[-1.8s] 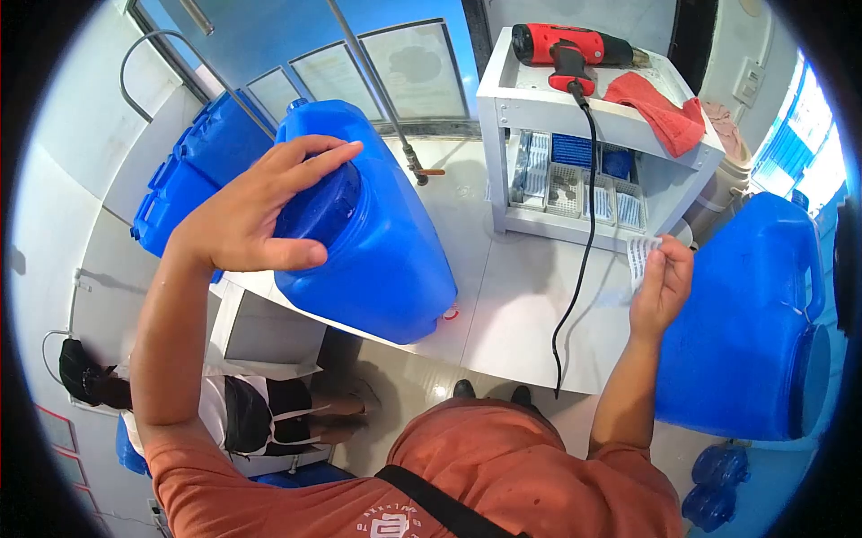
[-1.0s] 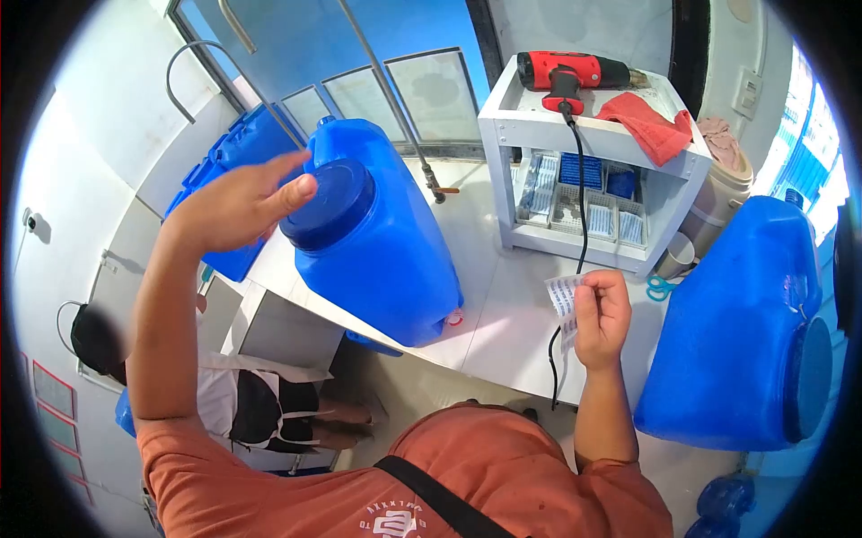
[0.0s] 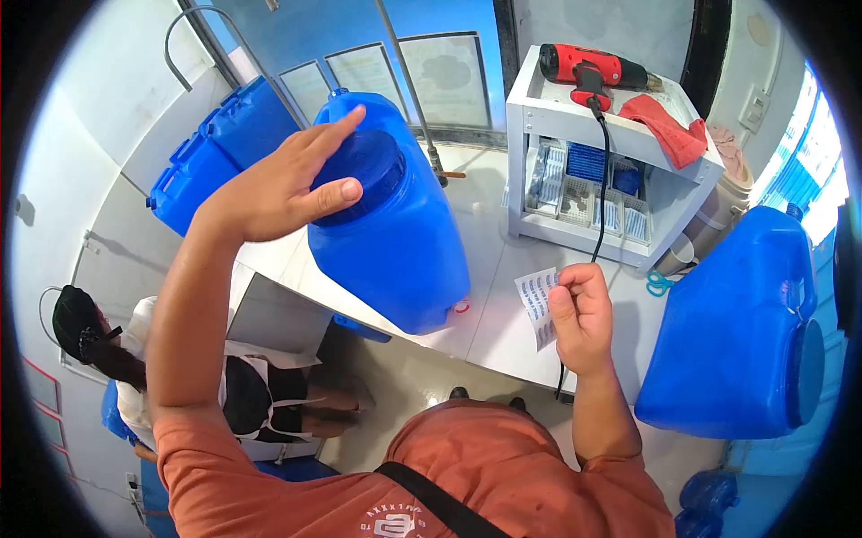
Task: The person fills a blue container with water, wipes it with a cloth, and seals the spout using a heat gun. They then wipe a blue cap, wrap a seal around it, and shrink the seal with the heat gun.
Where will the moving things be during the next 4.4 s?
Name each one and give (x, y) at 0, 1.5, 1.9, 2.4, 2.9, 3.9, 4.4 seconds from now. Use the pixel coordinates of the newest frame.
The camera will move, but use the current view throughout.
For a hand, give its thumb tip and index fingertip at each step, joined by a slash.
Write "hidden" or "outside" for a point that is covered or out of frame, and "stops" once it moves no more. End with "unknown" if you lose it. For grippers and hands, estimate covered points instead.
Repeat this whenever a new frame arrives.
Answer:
printed plastic shrink seal: (537, 304) (348, 239) (344, 198) (347, 190) (343, 184) (352, 168) (343, 191)
left hand: (357, 190)/(353, 117) (290, 246)/(281, 244) (291, 144)/(305, 143) (298, 162)/(314, 151) (295, 214)/(310, 177) (296, 183)/(300, 175) (295, 249)/(304, 187)
right hand: (554, 291)/(557, 282) (398, 223)/(413, 163) (376, 111)/(386, 83) (368, 125)/(381, 131) (368, 144)/(386, 131) (381, 141)/(408, 145) (404, 189)/(401, 163)

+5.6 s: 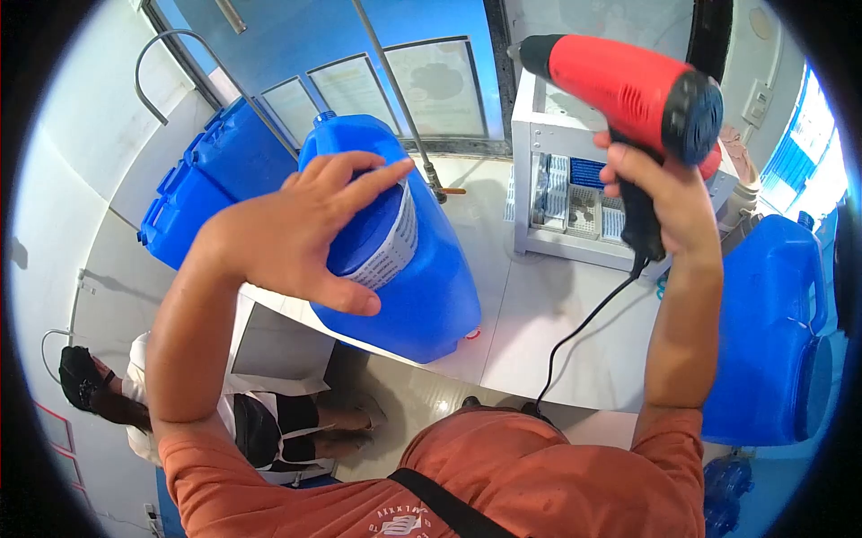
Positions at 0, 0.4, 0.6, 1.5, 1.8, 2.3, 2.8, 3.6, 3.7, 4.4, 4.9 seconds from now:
printed plastic shrink seal: (391, 253) (375, 269) (375, 269) (380, 260) (379, 260) (370, 267) stops
red and black heat gun: (626, 97) (650, 229) (652, 274) hidden hidden hidden hidden hidden hidden (634, 291) (626, 276)
left hand: (366, 317)/(395, 162) (336, 290)/(346, 132) (325, 312)/(339, 150) (318, 298)/(410, 193) (332, 295)/(399, 174) (302, 216)/(324, 139) (199, 226)/(260, 173) (203, 295)/(252, 219) (201, 301)/(244, 235) (372, 181)/(425, 150) (298, 256)/(242, 148)
right hand: (613, 152)/(608, 129) (621, 311)/(630, 252) (625, 359)/(635, 297) unknown

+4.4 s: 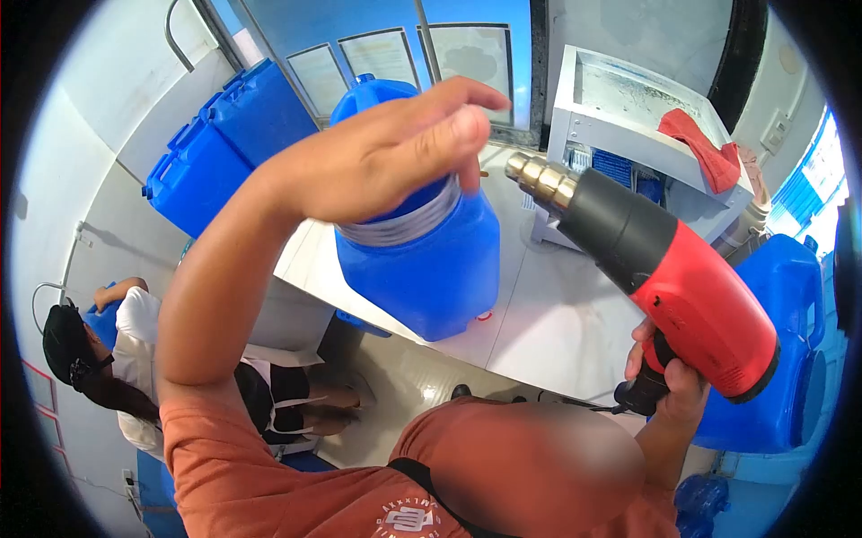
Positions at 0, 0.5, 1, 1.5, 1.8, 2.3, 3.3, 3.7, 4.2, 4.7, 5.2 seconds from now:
blue water container with dark blue lid: (418, 235) (418, 235) (418, 235) (418, 235) (428, 232) (535, 458) (624, 463) (717, 438) stops
blue water container with teal lid: (781, 343) (781, 343) (781, 343) (781, 343) (781, 343) (781, 343) (781, 343) (781, 343) (752, 404) (438, 459) (413, 306)
printed plastic shrink seal: (404, 226) (404, 226) (404, 226) (404, 226) (383, 187) (435, 449) hidden hidden hidden hidden hidden
red and black heat gun: (667, 276) (656, 263) (647, 69) (616, 87) stops
round teal-blue screw lid: (811, 398) (811, 398) (811, 398) (811, 398) (811, 398) (811, 398) hidden hidden (751, 471) outside (581, 321)
left hand: (476, 118)/(496, 113) (353, 196)/(293, 85) (388, 296)/(355, 100) (346, 160)/(358, 74) (393, 121)/(387, 110) (414, 431)/(393, 411) (616, 469)/(612, 458) unknown
right hand: (672, 374)/(652, 310) (678, 354)/(651, 293) (644, 98)/(655, 91) (541, 268)/(544, 246) (474, 322)/(480, 294) (548, 429)/(543, 400) outside outside/(614, 537) (716, 487)/(720, 478) (652, 470)/(646, 456) (577, 327)/(568, 283)

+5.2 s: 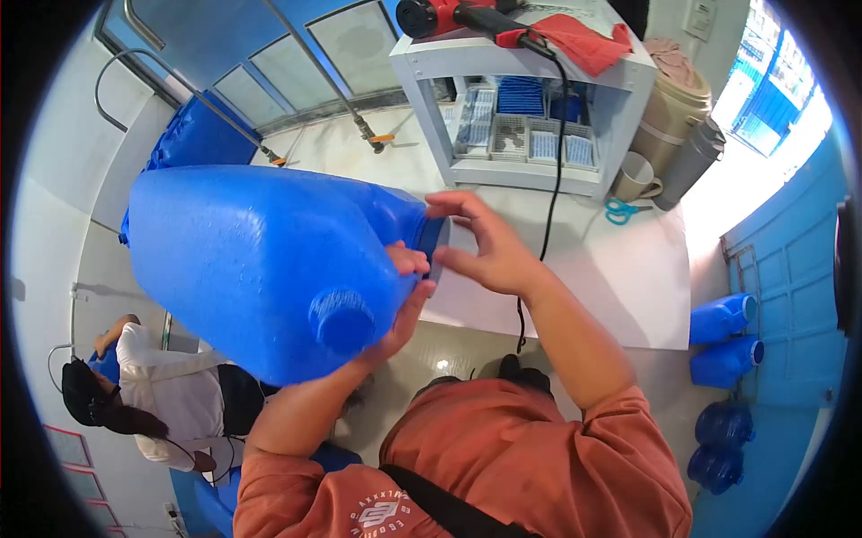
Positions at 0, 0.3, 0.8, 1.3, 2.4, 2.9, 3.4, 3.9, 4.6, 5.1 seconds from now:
blue water container with teal lid: (276, 262) (271, 231) (250, 132) (296, 167) (292, 157) stops
red cloth: (579, 40) (579, 40) (579, 40) (579, 40) (579, 40) (572, 26) (398, 78) (298, 116) (322, 88) (300, 95)
round teal-blue screw lid: (434, 245) (440, 223) (421, 189) (364, 140) (446, 257) stops
left hand: (427, 286)/(413, 265) (404, 236)/(400, 215) (236, 104)/(239, 97) (245, 78)/(259, 88) (150, 134)/(157, 109) (253, 179)/(208, 139) (223, 161)/(212, 131) (223, 131)/(242, 122) stops
right hand: (438, 252)/(433, 213) (419, 234)/(447, 193) (410, 195)/(429, 173) (359, 159)/(366, 135) (494, 51)/(498, 7) (586, 25)/(593, 27) (401, 116)/(414, 78) (291, 100)/(286, 102) (309, 70)/(299, 78) (281, 81)/(281, 88)

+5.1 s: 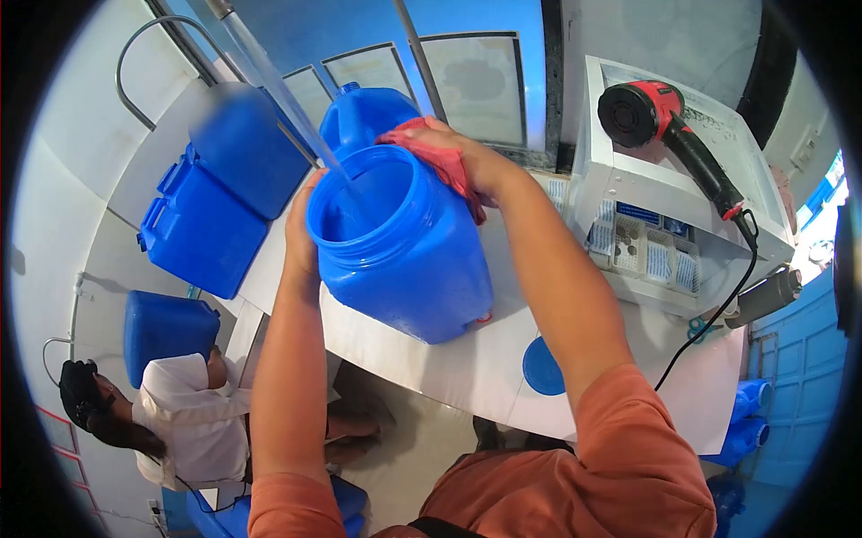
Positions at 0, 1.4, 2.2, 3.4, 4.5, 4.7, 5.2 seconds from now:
red cloth: (438, 159) (452, 309) (452, 146) (502, 286) (374, 424) (276, 326) (323, 183)
left hand: (317, 180)/(335, 165) (323, 175)/(355, 168) (320, 172)/(352, 159) (319, 180)/(348, 169) (319, 413)/(370, 373) (253, 352)/(273, 298) (309, 179)/(344, 163)
right hand: (420, 133)/(403, 134) (454, 338)/(423, 328) (423, 146)/(416, 152) (511, 246)/(475, 242) (481, 343)/(489, 286) (474, 208)/(487, 156) (446, 196)/(437, 160)

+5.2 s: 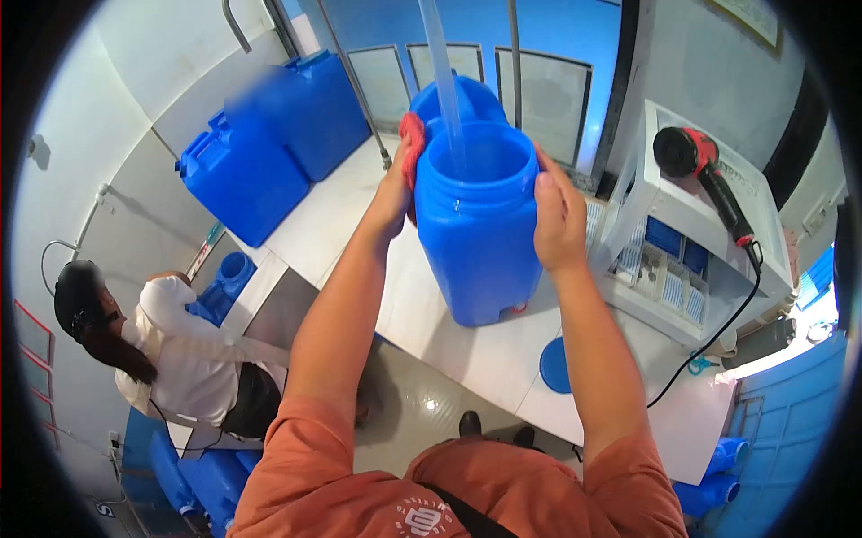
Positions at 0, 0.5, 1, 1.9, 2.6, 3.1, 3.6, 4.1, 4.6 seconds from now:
red cloth: (411, 145) (402, 175) (415, 118) (467, 345) (598, 494) outside outside outside hidden
left hand: (407, 135)/(433, 133) (421, 179)/(425, 149) (407, 107)/(419, 101) (445, 337)/(455, 306) (599, 508)/(623, 483) outside unknown
right hand: (539, 174)/(532, 147) (544, 176)/(535, 147) (544, 178)/(535, 148) (502, 370)/(558, 304) (622, 485)/(627, 472) outside unknown

